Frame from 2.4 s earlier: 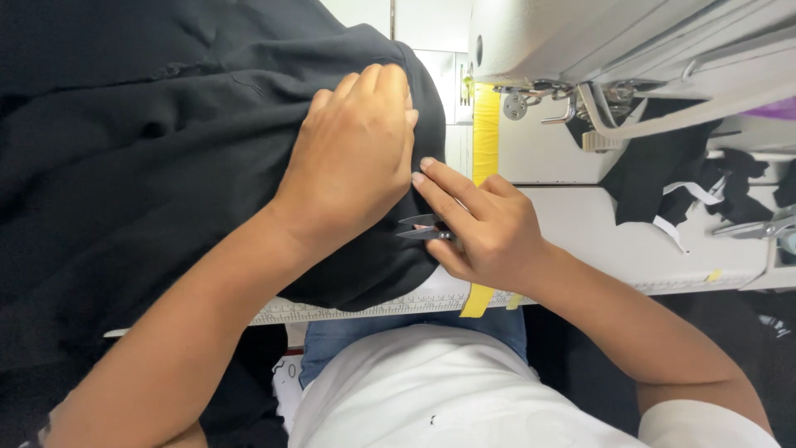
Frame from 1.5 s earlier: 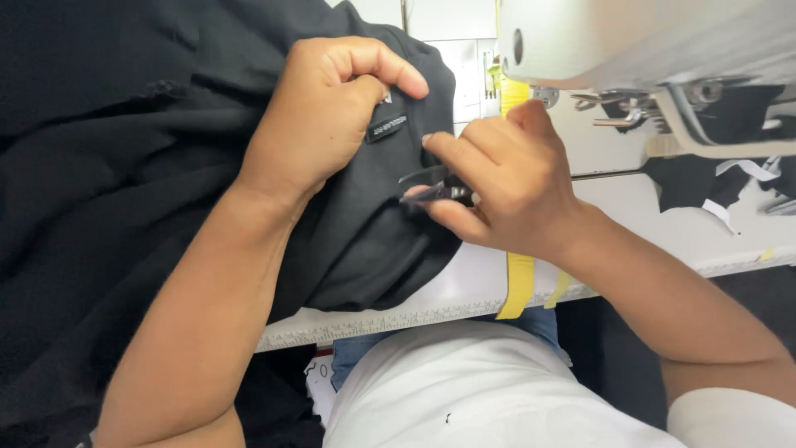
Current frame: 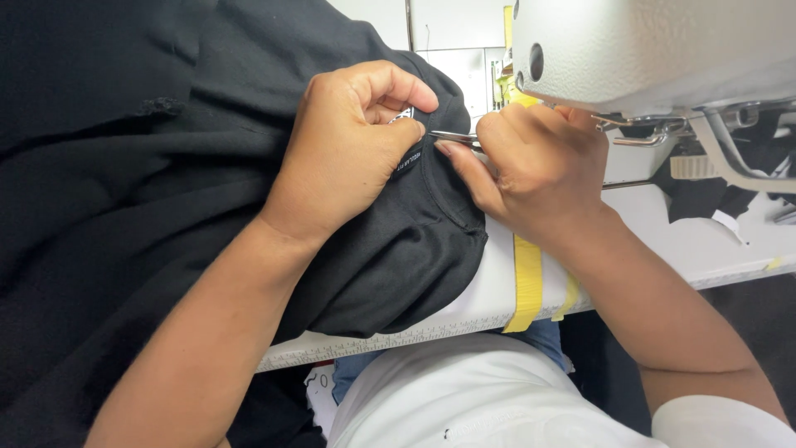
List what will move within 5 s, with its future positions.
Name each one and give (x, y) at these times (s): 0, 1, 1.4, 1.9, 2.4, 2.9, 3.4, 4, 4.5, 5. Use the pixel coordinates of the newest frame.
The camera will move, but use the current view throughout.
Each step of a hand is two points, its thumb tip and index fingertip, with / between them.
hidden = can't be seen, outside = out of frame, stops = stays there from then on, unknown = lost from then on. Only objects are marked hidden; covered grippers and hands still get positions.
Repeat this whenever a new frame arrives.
metal thread snips: (468, 139) (473, 143) (465, 144) (466, 143) (461, 145) (472, 142) (469, 145) (465, 157) (471, 145) (468, 146)
left hand: (411, 126)/(434, 106) (413, 136)/(433, 113) (405, 135)/(435, 132) (408, 138)/(437, 118) (411, 140)/(438, 123) (424, 131)/(441, 107) (417, 138)/(439, 107) (420, 142)/(444, 113) (421, 144)/(444, 112) (424, 149)/(452, 117)
right hand: (448, 134)/(512, 167) (456, 150)/(515, 169) (451, 148)/(502, 163) (453, 144)/(503, 165) (449, 148)/(504, 169) (459, 148)/(519, 170) (454, 145)/(512, 172) (454, 159)/(512, 179) (458, 144)/(512, 167) (456, 152)/(513, 171)

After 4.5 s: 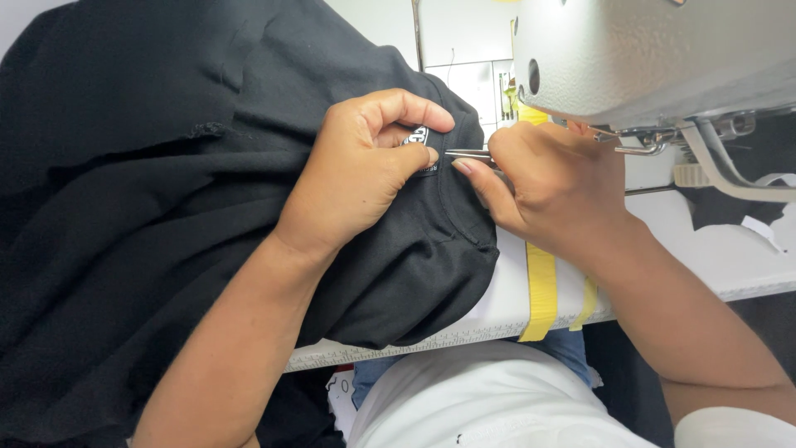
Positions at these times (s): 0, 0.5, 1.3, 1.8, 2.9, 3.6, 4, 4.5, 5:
black T-shirt: (230, 195) (230, 198) (233, 197) (220, 171) (234, 230) (212, 225) (218, 226) (214, 234) (217, 225)
metal thread snips: (479, 156) (476, 157) (480, 160) hidden (500, 149) (505, 148) (497, 153) (526, 160) (511, 147)
left hand: (428, 156)/(449, 126) (430, 162)/(456, 130) (434, 155)/(455, 124) (423, 165)/(448, 132) (437, 160)/(466, 147) (443, 176)/(441, 183) (447, 171)/(447, 178) (427, 180)/(423, 182) (436, 166)/(433, 177)
right hand: (466, 155)/(520, 177) (465, 163)/(522, 181) (467, 157)/(521, 181) (453, 170)/(489, 186) (476, 149)/(489, 168) (481, 165)/(487, 177) (461, 159)/(501, 180) (477, 164)/(479, 175) (461, 157)/(472, 176)

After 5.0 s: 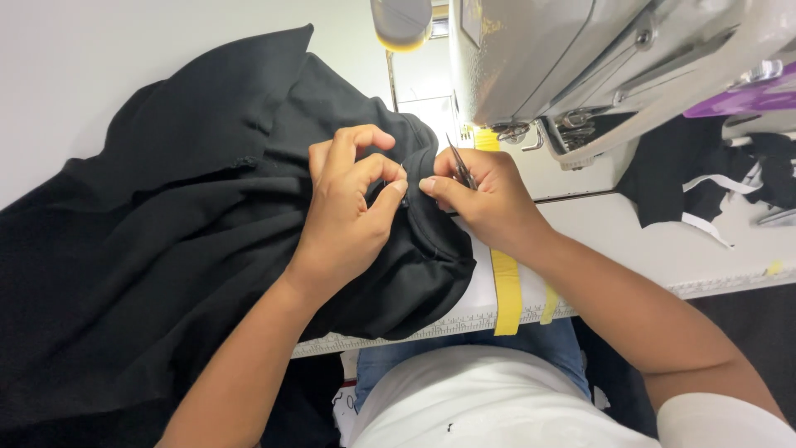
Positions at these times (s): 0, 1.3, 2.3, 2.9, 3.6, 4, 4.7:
black T-shirt: (236, 228) (235, 232) (237, 232) (247, 225) (257, 203) stops
metal thread snips: (464, 169) (470, 167) (472, 152) (472, 173) (461, 169) (459, 171) (456, 174)
left hand: (399, 183)/(396, 191) (398, 186)/(404, 195) (406, 173)/(401, 182) (426, 164)/(415, 171) (414, 163)/(419, 156) stops
right hand: (426, 179)/(435, 193) (438, 183)/(442, 186) (440, 179)/(444, 178) (448, 176)/(464, 165) (449, 166)/(480, 174) (449, 166)/(482, 178) (446, 174)/(471, 178)

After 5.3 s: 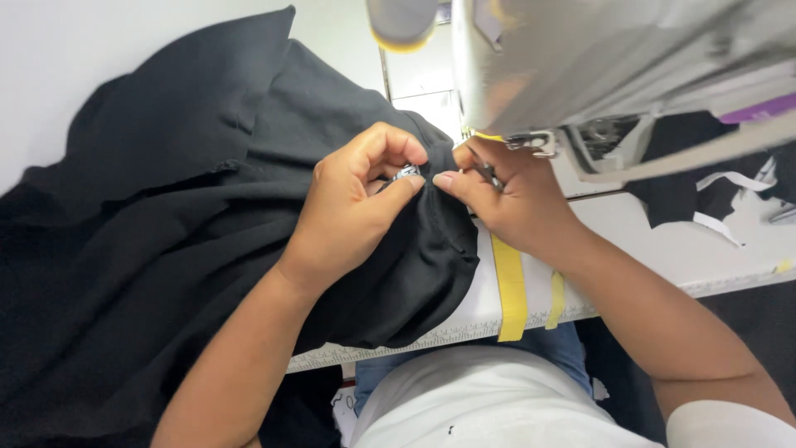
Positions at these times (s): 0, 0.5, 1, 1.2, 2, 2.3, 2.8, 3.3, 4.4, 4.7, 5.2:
black T-shirt: (230, 227) (220, 266) (229, 254) (229, 253) (237, 226) (243, 219) (246, 208) stops
metal thread snips: (488, 173) (494, 187) (469, 207) (473, 215) (476, 177) (476, 191) (476, 173) (479, 178) (476, 177) (472, 176) (471, 182)
left hand: (417, 178)/(419, 168) (433, 212)/(424, 216) (439, 207)/(439, 214) (434, 209)/(429, 214) (421, 192)/(420, 198) (429, 197)/(428, 210) (428, 171)/(421, 171) (425, 169)/(426, 162) (427, 173)/(427, 168) (424, 170)/(426, 165) (424, 169)/(426, 161)
right hand: (441, 183)/(470, 176) (458, 187)/(466, 192) (449, 195)/(459, 207) (446, 197)/(452, 210) (462, 182)/(485, 180) (464, 198)/(487, 186) (458, 175)/(487, 175) (466, 174)/(496, 180) (464, 170)/(494, 180) (463, 170)/(500, 185) (462, 173)/(504, 195)

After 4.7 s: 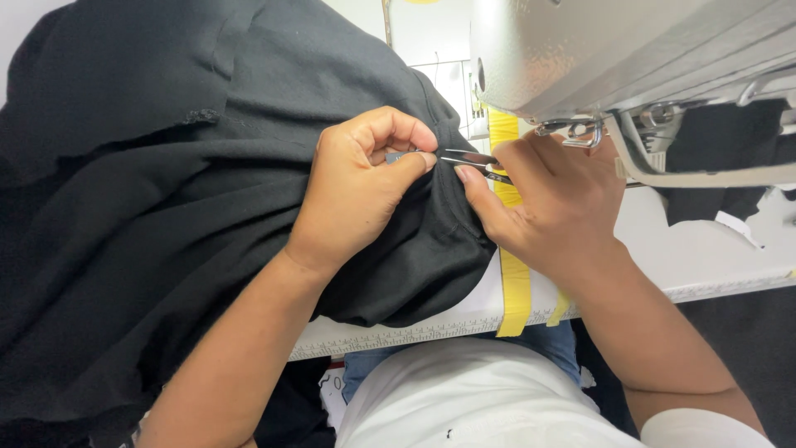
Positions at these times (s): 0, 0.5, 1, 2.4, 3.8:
right hand: (472, 156)/(513, 175) (471, 160)/(517, 187) (469, 159)/(520, 202) (476, 155)/(518, 189) (472, 160)/(506, 182)

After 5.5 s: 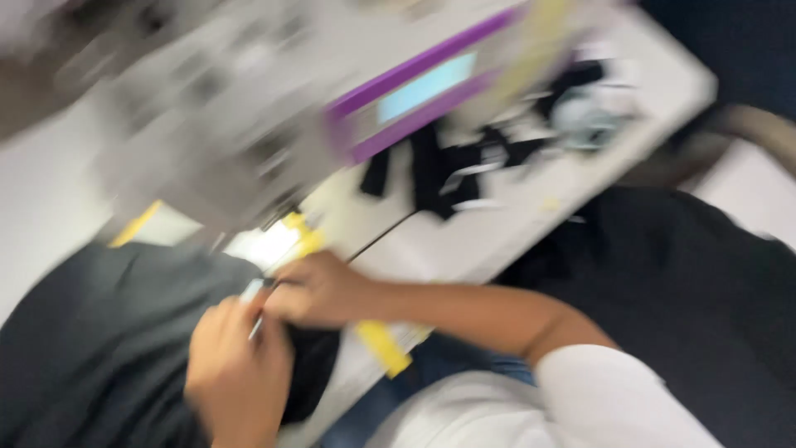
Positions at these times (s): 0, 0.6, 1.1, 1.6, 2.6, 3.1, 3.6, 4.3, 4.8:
black T-shirt: (137, 348) (258, 225) (163, 249) (104, 375) (106, 375) (114, 356) stops
metal thread snips: hidden hidden hidden (293, 243) (275, 364) (291, 288) (293, 250) stops
right hand: (271, 301)/(293, 305) (291, 280)/(301, 280) (282, 265)/(278, 258) (271, 264)/(275, 264) (272, 328)/(248, 324) (272, 332)/(259, 283) (285, 254)/(290, 243) (286, 264)/(296, 259) (282, 258)/(294, 250)

